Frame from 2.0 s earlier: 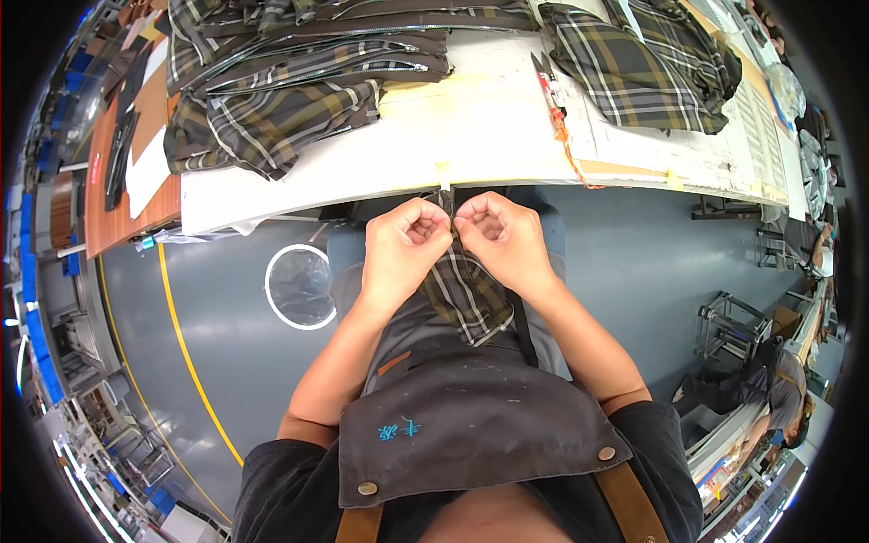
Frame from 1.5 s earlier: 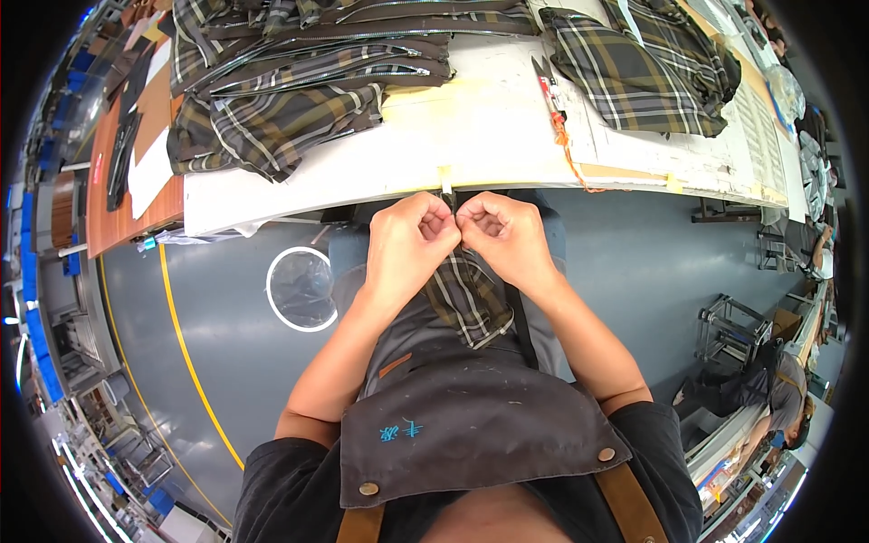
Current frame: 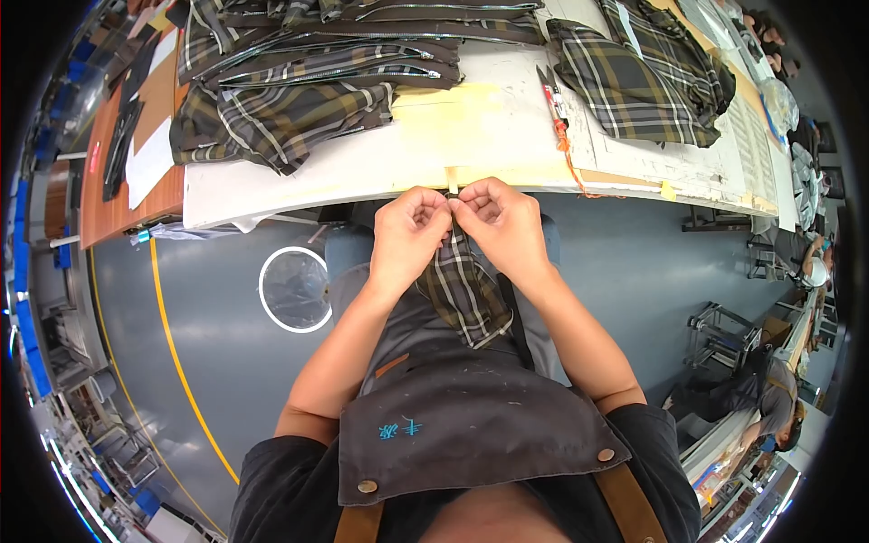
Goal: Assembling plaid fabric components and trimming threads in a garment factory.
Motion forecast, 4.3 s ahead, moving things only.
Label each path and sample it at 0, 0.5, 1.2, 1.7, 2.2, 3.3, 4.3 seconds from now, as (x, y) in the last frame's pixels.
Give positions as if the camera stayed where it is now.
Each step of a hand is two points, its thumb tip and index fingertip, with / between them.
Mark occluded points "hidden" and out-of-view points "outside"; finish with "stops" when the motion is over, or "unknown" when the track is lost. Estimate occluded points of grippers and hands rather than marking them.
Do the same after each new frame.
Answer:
olive plaid fabric piece: (464, 288) (463, 286) (464, 288) (465, 287) (466, 287) (446, 286) (447, 286)
red thread snips on an orange cord: (551, 98) (551, 98) (503, 235) (488, 234) (548, 106) (552, 113) (552, 113)
left hand: (445, 207)/(446, 212) (445, 208)/(446, 211) (453, 210)/(452, 210) (452, 209)/(453, 211) (450, 209)/(451, 210) (456, 210)/(468, 213) (459, 209)/(470, 204)
right hand: (463, 202)/(467, 200) (498, 151)/(501, 146) (503, 205)/(488, 211) (489, 201)/(471, 240) (523, 138)/(540, 136) (476, 219)/(474, 221) (468, 201)/(477, 206)

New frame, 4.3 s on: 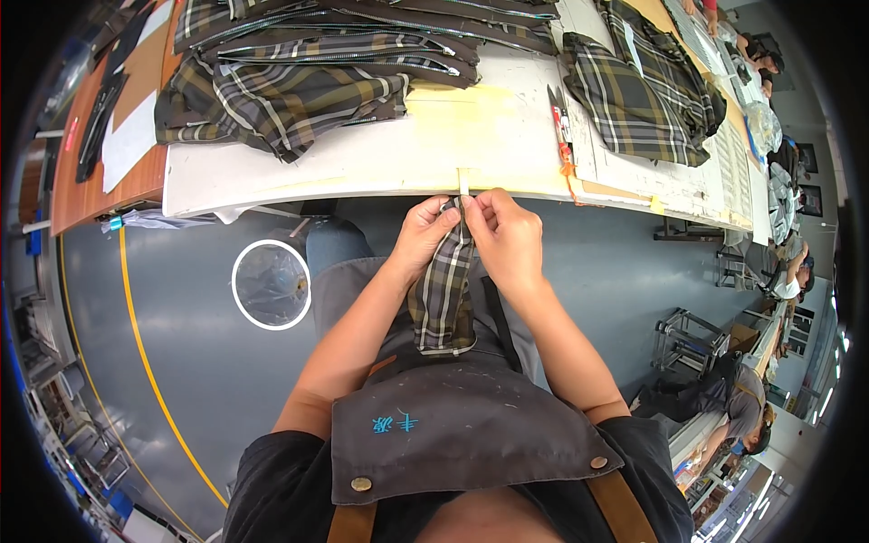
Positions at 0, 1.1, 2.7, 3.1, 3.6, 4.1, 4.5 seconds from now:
olive plaid fabric piece: (443, 288) (443, 287) (541, 340) (523, 359) (523, 365) (523, 371) (522, 384)
left hand: (457, 210)/(467, 205) (455, 207)/(463, 204) (514, 352)/(520, 314) (487, 371)/(515, 298) (487, 349)/(529, 309) (489, 346)/(518, 306) (483, 364)/(518, 318)
right hand: (470, 203)/(478, 208) (469, 213)/(469, 211) (575, 334)/(588, 329) (565, 341)/(572, 332) (533, 345)/(538, 326) (533, 332)/(519, 329) (533, 364)/(524, 332)

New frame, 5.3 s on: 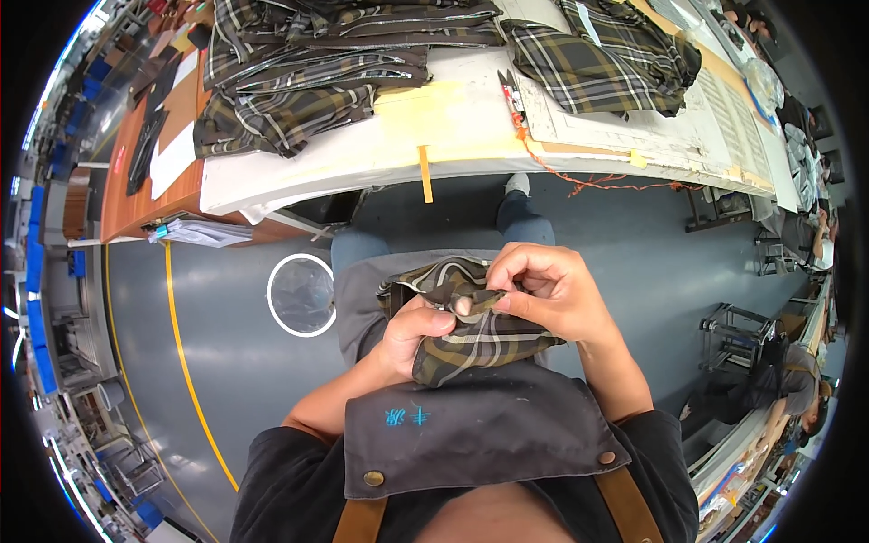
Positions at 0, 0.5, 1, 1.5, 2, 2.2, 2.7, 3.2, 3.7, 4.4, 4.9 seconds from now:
olive plaid fabric piece: (468, 323) (468, 323) (447, 293) (444, 296) (448, 298) (452, 314) (458, 308) (466, 316) (465, 323) (463, 310) (495, 306)
left hand: (441, 320)/(472, 294) (445, 311)/(465, 293) (459, 307)/(484, 278) (471, 315)/(493, 288) (463, 305)/(488, 287) (455, 299)/(480, 284) (451, 300)/(468, 286) (416, 287)/(477, 268) (397, 292)/(446, 276) (411, 301)/(459, 274) (447, 307)/(437, 269)
right hand: (495, 303)/(495, 288) (473, 292)/(474, 283) (494, 304)/(496, 285) (508, 309)/(512, 296) (505, 295)/(503, 280) (488, 288)/(483, 275) (474, 275)/(466, 252) (472, 298)/(461, 256) (466, 297)/(451, 253) (512, 305)/(504, 279) (548, 309)/(533, 285)

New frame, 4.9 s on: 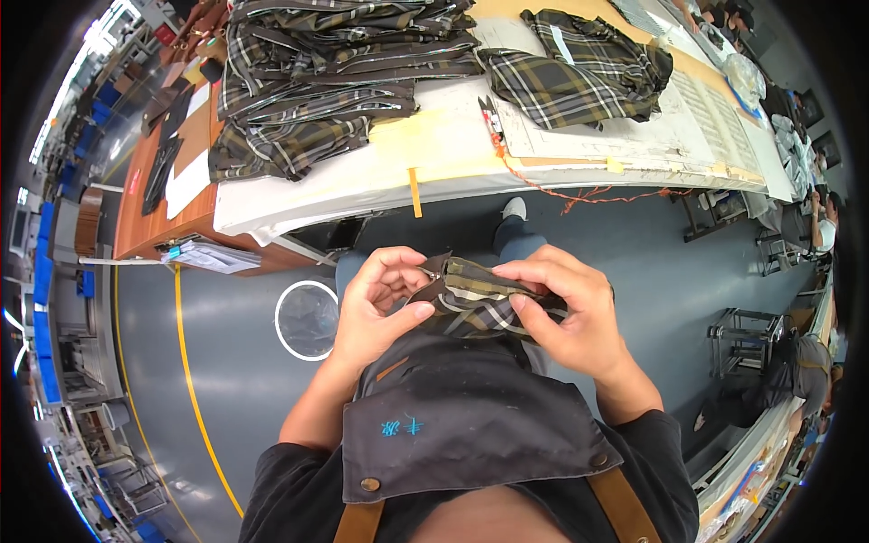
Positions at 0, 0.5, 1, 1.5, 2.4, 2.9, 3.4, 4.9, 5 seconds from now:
olive plaid fabric piece: (475, 297) (459, 285) (436, 292) outside outside outside outside hidden hidden
olive plaid fabric piece: (554, 90) (554, 90) (554, 90) (554, 90) (554, 230) (498, 290) (467, 245) (453, 290) (459, 299)
left hand: (433, 303)/(423, 270) (436, 264)/(438, 272) (411, 292)/(408, 256) unknown
right hand: (524, 296)/(505, 272) (492, 306)/(481, 275) (476, 281)/(458, 259) (565, 99)/(570, 76) (582, 145)/(532, 83) (506, 259)/(505, 234) (467, 241)/(462, 219) (433, 277)/(442, 252) (441, 274)/(447, 253)

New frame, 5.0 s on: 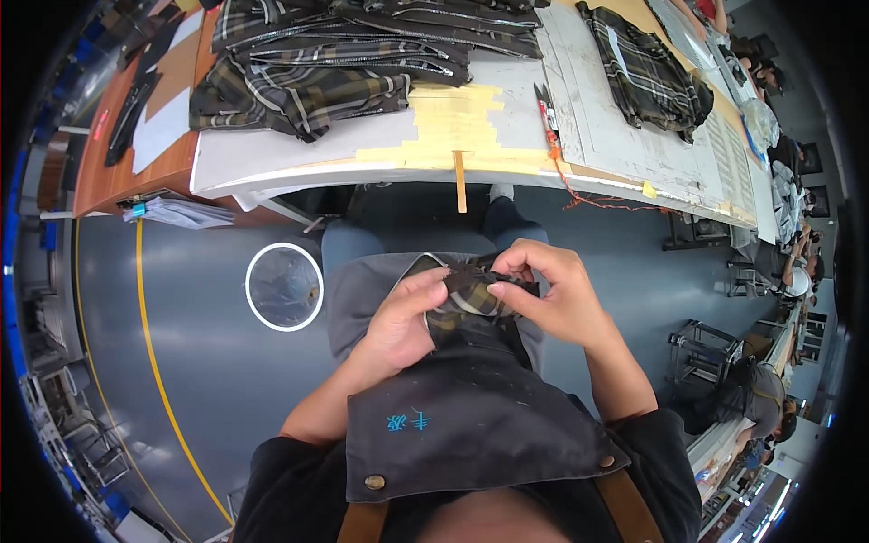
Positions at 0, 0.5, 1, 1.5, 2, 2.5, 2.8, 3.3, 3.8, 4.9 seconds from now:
olive plaid fabric piece: (468, 296) (462, 303) (457, 297) (460, 285) (461, 280) (463, 291) (475, 281) (458, 293) (473, 305) (463, 295)
left hand: (443, 291)/(467, 277) (432, 285)/(461, 270) (428, 279)/(453, 271) (434, 280)/(454, 271) (427, 278)/(450, 269) (424, 273)/(430, 258) (447, 296)/(456, 281) (392, 279)/(390, 268) (456, 312)/(481, 286) (433, 248)/(458, 253)
right hand: (490, 295)/(501, 273) (478, 289)/(491, 280) (468, 286)/(474, 273) (468, 295)/(471, 271) (481, 285)/(478, 270) (484, 295)/(478, 280) (489, 294)/(487, 284) (509, 281)/(505, 274) (508, 293)/(497, 280) (473, 262)/(473, 245)

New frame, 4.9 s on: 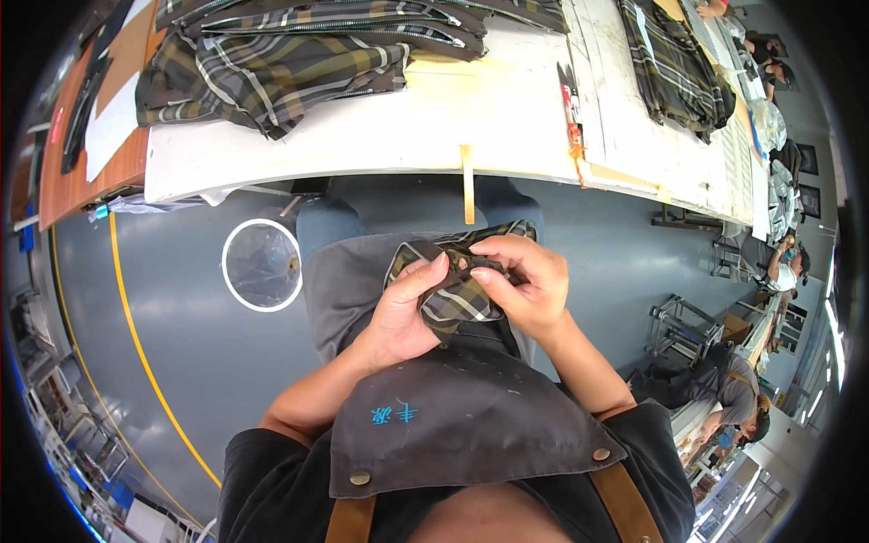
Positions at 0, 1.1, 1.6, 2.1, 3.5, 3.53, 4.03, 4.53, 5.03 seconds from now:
olive plaid fabric piece: (458, 282) (453, 270) (455, 269) (457, 266) (454, 256) (455, 256) (459, 256) (468, 265) (457, 262)
left hand: (434, 253)/(462, 259) (440, 237)/(465, 238) (443, 228)/(464, 232) (444, 218)/(463, 224) (444, 188)/(431, 178) (439, 190)/(423, 176) (448, 214)/(445, 215) (461, 249)/(444, 253) (450, 236)/(440, 241)
right hand: (479, 269)/(481, 252) (485, 230)/(484, 229) (488, 228)/(486, 230) (493, 223)/(491, 225) (472, 235)/(477, 229) (472, 235)/(477, 230) (475, 195)/(474, 180) (514, 109)/(513, 103) (477, 237)/(481, 223)

